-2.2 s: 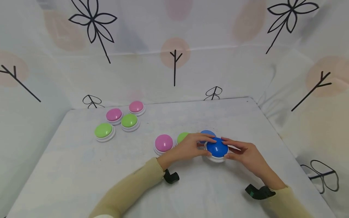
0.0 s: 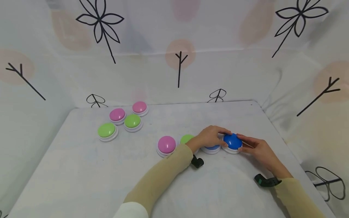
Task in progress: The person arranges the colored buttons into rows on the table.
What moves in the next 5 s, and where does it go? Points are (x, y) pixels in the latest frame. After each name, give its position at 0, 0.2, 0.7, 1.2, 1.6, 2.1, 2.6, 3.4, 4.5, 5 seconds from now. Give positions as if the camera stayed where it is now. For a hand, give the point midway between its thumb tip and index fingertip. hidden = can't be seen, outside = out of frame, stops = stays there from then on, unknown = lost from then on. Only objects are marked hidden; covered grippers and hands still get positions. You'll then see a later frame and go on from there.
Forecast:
left hand: (236, 140) (236, 140) (234, 137) (219, 127) (197, 120) (167, 118) (141, 122) (128, 120) (133, 123) (133, 124)
right hand: (243, 143) (243, 143) (243, 138) (236, 129) (218, 122) (189, 120) (164, 121) (140, 121) stops

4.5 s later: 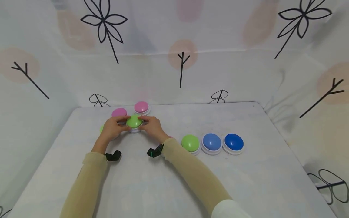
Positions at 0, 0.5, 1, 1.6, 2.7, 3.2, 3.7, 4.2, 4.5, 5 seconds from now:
green button: (134, 123) (135, 124) (135, 124) (136, 127) (138, 137) (141, 144) (148, 148) (151, 155) (154, 158) (159, 161)
left hand: (134, 123) (135, 123) (134, 123) (135, 126) (137, 136) (140, 141) (147, 147) (151, 153) (154, 157) (159, 160)
right hand: (142, 123) (143, 123) (142, 123) (142, 125) (146, 137) (149, 143) (156, 148) (160, 156) (163, 160) (169, 164)

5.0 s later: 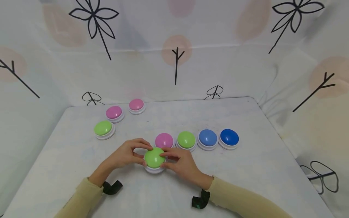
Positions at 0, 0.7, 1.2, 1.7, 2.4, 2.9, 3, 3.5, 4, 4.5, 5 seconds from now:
green button: (155, 159) (161, 162) (164, 164) (164, 166) stops
left hand: (155, 158) (161, 160) (164, 162) (164, 163) (165, 164) (164, 163) (163, 162) (159, 156) (144, 145) (124, 134) (106, 123)
right hand: (165, 161) (171, 163) (174, 165) (174, 167) (174, 167) (174, 166) (174, 166) (173, 160) (163, 148) (139, 137) (125, 129)

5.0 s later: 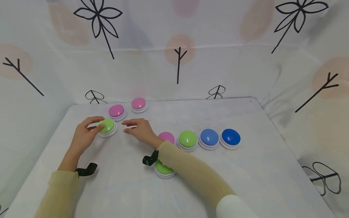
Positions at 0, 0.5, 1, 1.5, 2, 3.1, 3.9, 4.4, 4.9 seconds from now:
green button: (107, 127) (107, 127) (106, 127) (107, 128) (107, 127) (115, 124) (129, 126) (142, 127) (155, 130)
left hand: (108, 122) (103, 120) (106, 123) (109, 127) (107, 128) (115, 124) (129, 126) (141, 127) (154, 130)
right hand: (127, 127) (117, 124) (118, 126) (115, 129) (114, 129) (122, 123) (137, 124) (149, 126) (164, 128)

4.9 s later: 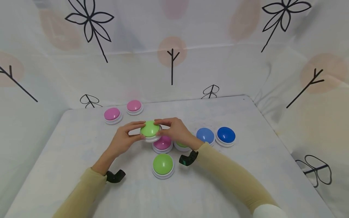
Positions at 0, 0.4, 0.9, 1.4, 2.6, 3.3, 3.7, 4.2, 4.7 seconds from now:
green button: (151, 131) (161, 133) (171, 137) (179, 142) (184, 159) (182, 159) (181, 160) (176, 158) (176, 158)
left hand: (150, 131) (160, 133) (172, 138) (182, 144) (190, 160) (190, 162) (189, 161) (187, 157) (174, 144)
right hand: (159, 129) (171, 132) (183, 136) (192, 143) (200, 160) (197, 162) (198, 161) (195, 156) (185, 145)

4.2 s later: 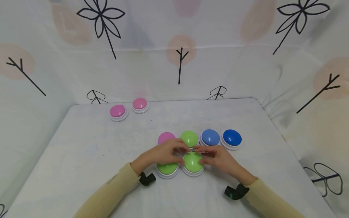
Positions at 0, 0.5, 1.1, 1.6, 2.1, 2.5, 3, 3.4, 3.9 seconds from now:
left hand: (193, 159) (180, 145) (151, 124) (133, 115) (129, 110) (133, 105) (137, 102) (138, 103) (138, 105)
right hand: (201, 157) (191, 146) (173, 124) (161, 111) (149, 107) (146, 102) stops

